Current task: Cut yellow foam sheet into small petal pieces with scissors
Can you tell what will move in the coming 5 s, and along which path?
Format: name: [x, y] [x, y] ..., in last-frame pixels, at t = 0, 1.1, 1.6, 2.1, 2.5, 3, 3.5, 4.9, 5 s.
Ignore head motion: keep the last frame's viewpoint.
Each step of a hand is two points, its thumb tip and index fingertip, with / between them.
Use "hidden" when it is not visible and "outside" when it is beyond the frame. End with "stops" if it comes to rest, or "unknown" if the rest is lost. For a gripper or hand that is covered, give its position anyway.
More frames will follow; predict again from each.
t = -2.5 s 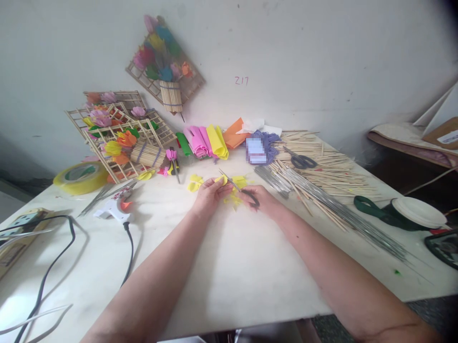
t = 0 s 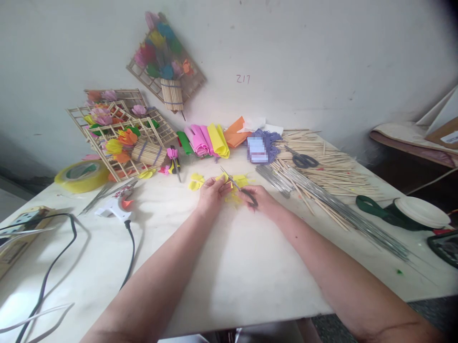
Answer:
right hand: [235, 195]/[238, 198] [237, 196]/[245, 201] stops

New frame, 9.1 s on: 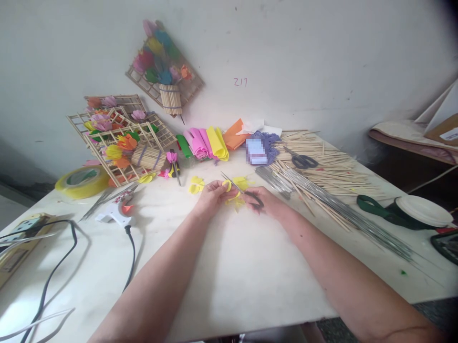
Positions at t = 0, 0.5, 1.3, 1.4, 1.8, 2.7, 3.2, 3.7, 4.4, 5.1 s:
black-handled scissors: [245, 192] [244, 191] [244, 192] [244, 192] [248, 193] [248, 194] [248, 193] [261, 181] [259, 177] [253, 174]
small yellow foam piece: [227, 185] [226, 185] [224, 183] [224, 183] [228, 187] [228, 190] [227, 189] [216, 186] [203, 184] hidden
right hand: [239, 198]/[245, 202] [239, 197]/[248, 203] [239, 197]/[248, 203] [240, 198]/[249, 203] [245, 197]/[251, 203] [246, 200]/[255, 205] [247, 200]/[256, 204] [258, 186]/[261, 191] [254, 190]/[255, 182] [254, 183]/[250, 173]

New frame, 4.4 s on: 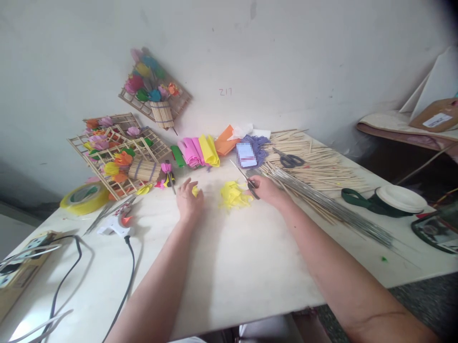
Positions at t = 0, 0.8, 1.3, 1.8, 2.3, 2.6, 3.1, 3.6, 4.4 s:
black-handled scissors: [248, 180] [242, 177] [238, 181] [238, 183] [234, 191] [229, 193] stops
small yellow foam piece: hidden [227, 193] [222, 191] [226, 192] [216, 186] [214, 186] stops
left hand: [201, 191]/[200, 184] [228, 191]/[231, 200] [228, 190]/[226, 194] [230, 192]/[229, 197] [217, 187]/[217, 191] [214, 186]/[211, 191] stops
right hand: [244, 192]/[245, 185] [243, 186]/[239, 176] [234, 193]/[234, 181] [233, 194]/[234, 184] [226, 195]/[229, 197] [223, 199]/[228, 202] stops

